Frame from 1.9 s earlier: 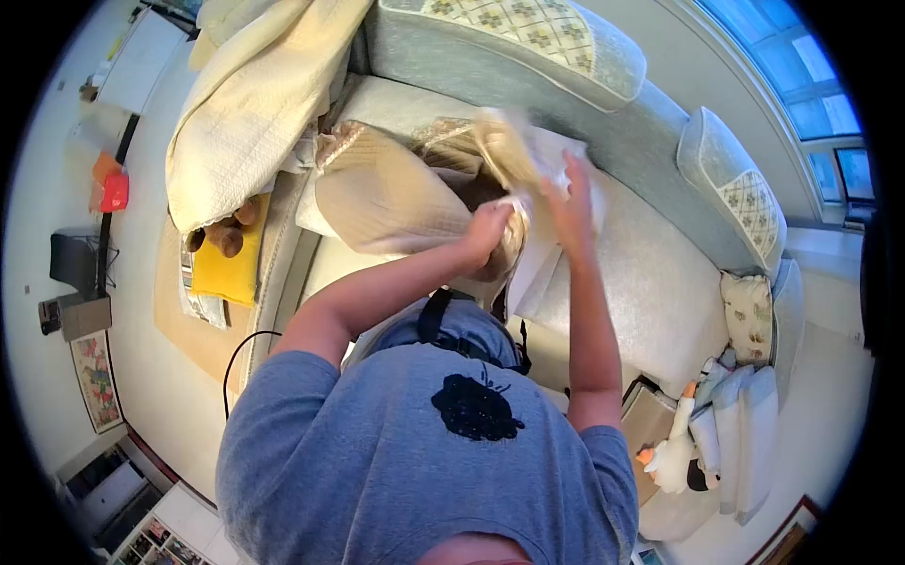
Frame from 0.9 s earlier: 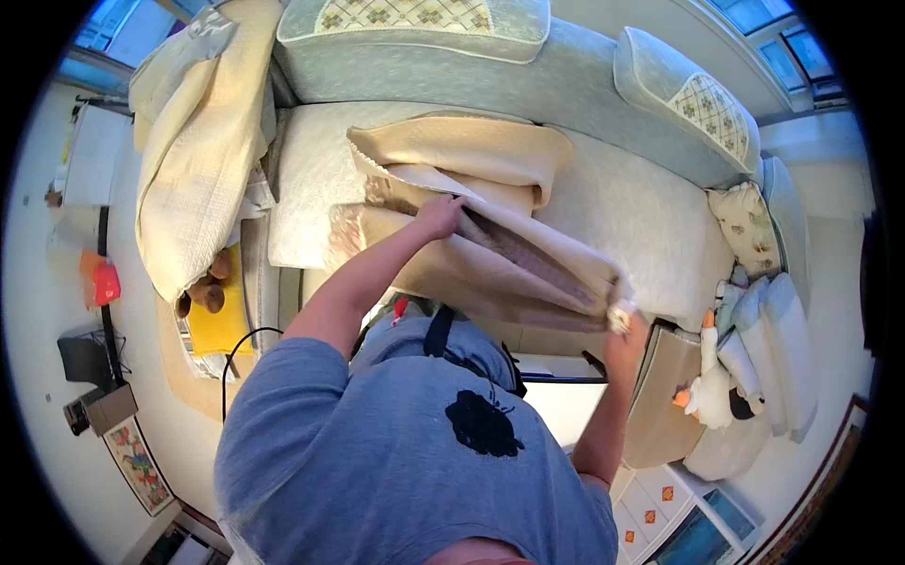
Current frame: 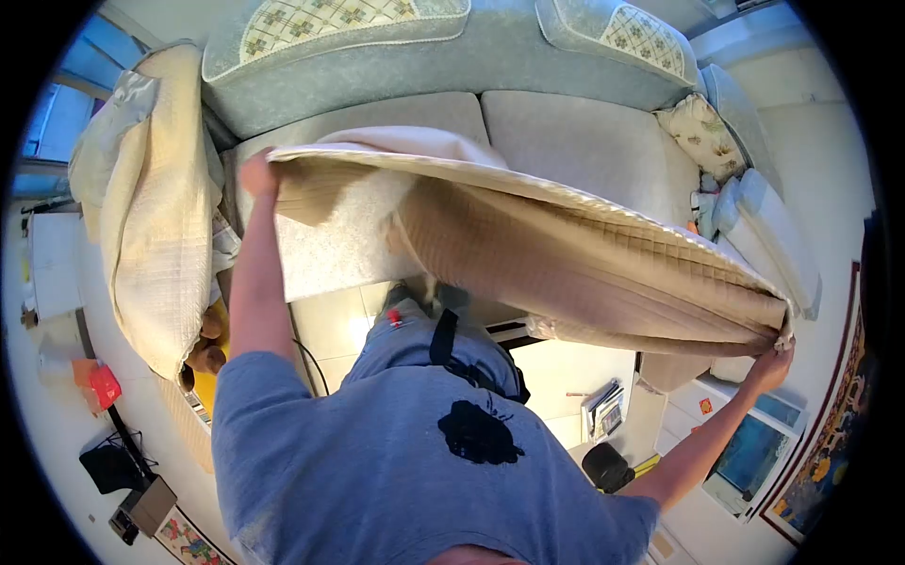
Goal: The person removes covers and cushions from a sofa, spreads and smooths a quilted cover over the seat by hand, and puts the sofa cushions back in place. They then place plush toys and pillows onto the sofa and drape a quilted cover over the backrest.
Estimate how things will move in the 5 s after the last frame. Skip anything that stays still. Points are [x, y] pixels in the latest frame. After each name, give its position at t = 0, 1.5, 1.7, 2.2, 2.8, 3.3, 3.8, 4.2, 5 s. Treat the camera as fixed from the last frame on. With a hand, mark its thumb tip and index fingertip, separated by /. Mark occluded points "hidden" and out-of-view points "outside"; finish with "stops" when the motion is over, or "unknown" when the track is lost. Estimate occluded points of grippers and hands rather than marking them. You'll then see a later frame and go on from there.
beige quilted sofa seat cover: [544, 247] [460, 366] [381, 232] [392, 176] [418, 163] [546, 190] [544, 193] [533, 184] [545, 195]
left hand: [269, 160]/[271, 152] [137, 419]/[124, 421] [111, 258]/[98, 253] [289, 133]/[279, 128] [502, 174]/[509, 147] [533, 98]/[527, 88] [558, 165]/[545, 159] [551, 182]/[534, 173] [544, 184]/[530, 170]
right hand: [778, 343]/[789, 331] [749, 177]/[753, 177] [753, 132]/[761, 130] [632, 114]/[636, 113] [514, 179]/[516, 169] [602, 262]/[602, 252] [626, 281]/[624, 279] [632, 247]/[630, 246] [635, 214]/[644, 208]

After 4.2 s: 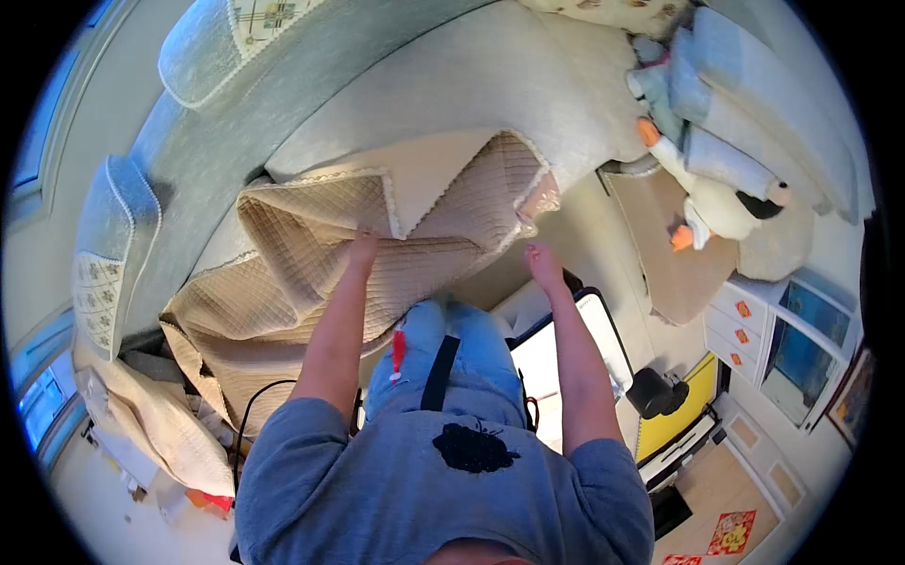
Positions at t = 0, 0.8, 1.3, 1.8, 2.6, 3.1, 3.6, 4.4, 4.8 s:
beige quilted sofa seat cover: [361, 247] [389, 239] [419, 227] [493, 125] [458, 124] [457, 122] [458, 111] [425, 118] [425, 116]
left hand: [378, 231]/[360, 225] [380, 226]/[357, 220] [334, 96]/[320, 105] outside [550, 44]/[541, 35] [498, 141]/[490, 122] [470, 112]/[453, 95] stops
right hand: [528, 252]/[529, 245] [535, 173]/[547, 155] [568, 196]/[563, 187] [610, 165]/[614, 165] [623, 170]/[630, 165] [626, 163]/[631, 153] [541, 68]/[544, 50] [520, 38]/[514, 34] [480, 0]/outside

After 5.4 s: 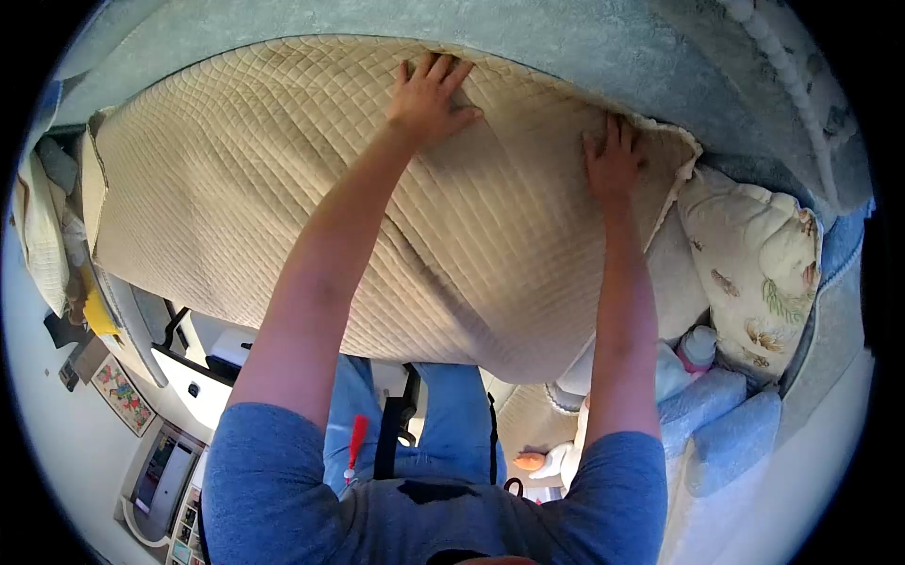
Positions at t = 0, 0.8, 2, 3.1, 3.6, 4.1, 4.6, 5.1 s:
beige quilted sofa seat cover: [396, 198] [369, 233] [255, 149] [255, 149] [255, 149] [255, 149] [255, 149] [222, 206]
left hand: [479, 106]/[472, 58] [372, 360]/[385, 338] [339, 351]/[338, 340] [177, 483]/[174, 474] [138, 412]/[136, 402] [111, 368]/[112, 362] [95, 301]/[97, 294] [103, 265]/[102, 252]
right hand: [589, 135]/[615, 114] [580, 343]/[585, 344] [496, 340]/[503, 318] [191, 353]/[188, 331] [157, 301]/[163, 289] [137, 250]/[143, 238] [133, 196]/[144, 184] [89, 188]/[102, 175]

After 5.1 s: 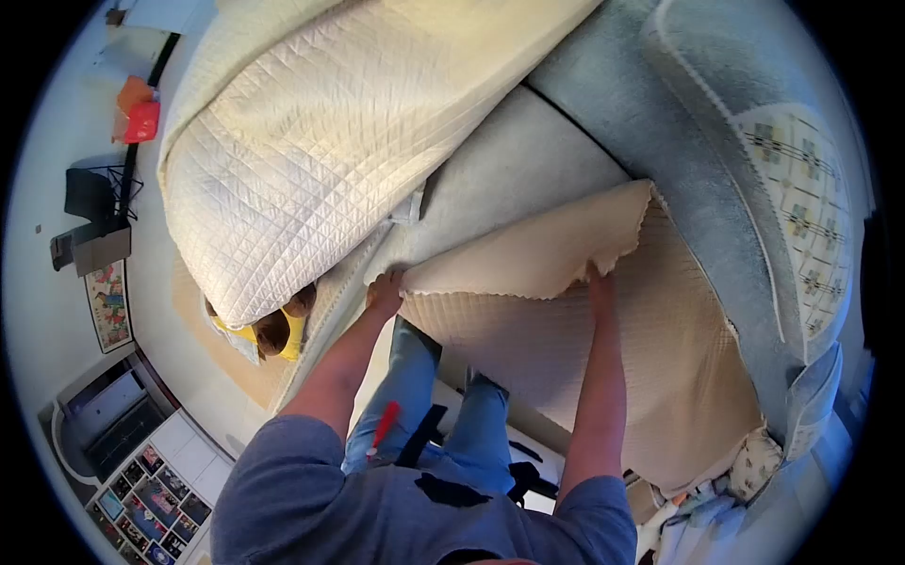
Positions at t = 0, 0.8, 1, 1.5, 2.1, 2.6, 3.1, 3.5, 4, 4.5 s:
beige quilted sofa seat cover: [587, 339] [544, 315] [539, 314] [569, 297] [560, 303] [566, 288] [579, 282] [579, 282] [580, 291] [569, 282]
left hand: [398, 297]/[400, 272] [370, 264]/[361, 252] [370, 260]/[362, 248] [378, 258]/[371, 247] [363, 252]/[360, 248] [430, 263]/[432, 252] [540, 208]/[554, 182] [572, 144]/[572, 116] [573, 135]/[570, 121] [603, 172]/[614, 153]
right hand: [590, 259]/[598, 254] [522, 97]/[546, 87] [499, 105]/[516, 86] [457, 187]/[463, 167] [529, 361]/[555, 361] [464, 363]/[487, 354] [558, 316]/[583, 309] unknown

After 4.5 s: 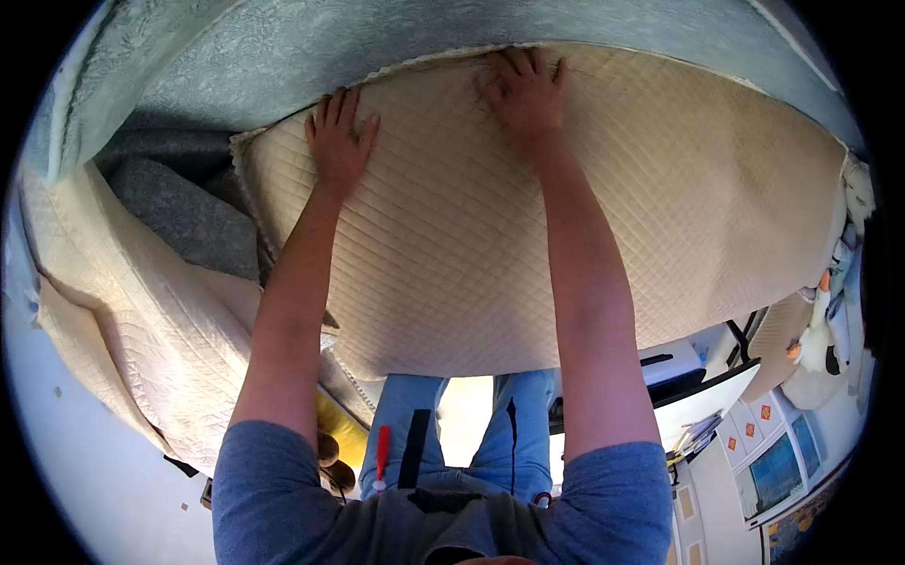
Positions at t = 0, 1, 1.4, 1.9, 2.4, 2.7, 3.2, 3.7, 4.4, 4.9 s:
beige quilted sofa seat cover: [516, 212] [528, 212] [540, 212] [564, 167] stops
left hand: [375, 120]/[358, 91] [457, 130]/[439, 94] [451, 126]/[435, 90] [439, 103]/[418, 70] [498, 271]/[480, 240] [534, 330]/[532, 294] [621, 279]/[619, 233] [602, 268]/[597, 213] [765, 138]/[763, 102] [792, 138]/[796, 119]
right hand: [489, 83]/[496, 55] [543, 70]/[546, 52] [636, 62]/[640, 51] [611, 179]/[609, 153] [668, 308]/[689, 293] [623, 334]/[655, 313] [716, 279]/[733, 260] [775, 224]/[791, 211] [773, 227]/[791, 206] [783, 227]/[793, 208]

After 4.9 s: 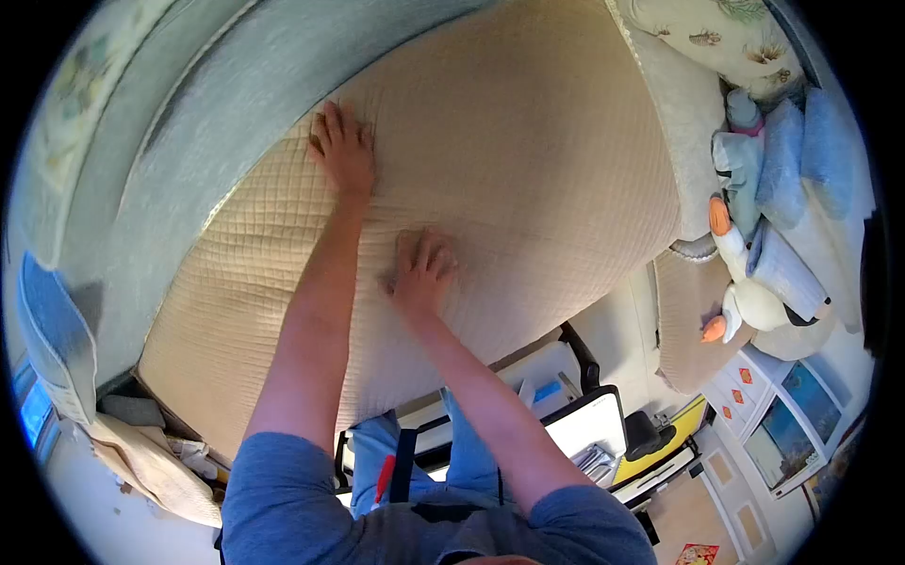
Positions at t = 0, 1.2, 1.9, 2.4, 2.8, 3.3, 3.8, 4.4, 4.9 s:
beige quilted sofa seat cover: [431, 219] [420, 223] [427, 233] [435, 219] [437, 210] [433, 216] [426, 219] [420, 226] [360, 237]
left hand: [363, 131]/[333, 109] [365, 113]/[345, 88] [420, 93]/[418, 65] [478, 49]/[466, 26] [475, 51]/[465, 26] [471, 51]/[461, 27] [458, 61]/[448, 38] [424, 65]/[408, 49] [383, 258]/[378, 218]
right hand: [393, 279]/[415, 230] [525, 6]/outside [494, 31]/[483, 17] [500, 21]/[494, 13] outside outside [497, 29]/[491, 14] [473, 24]/[479, 14] [501, 234]/[499, 201]

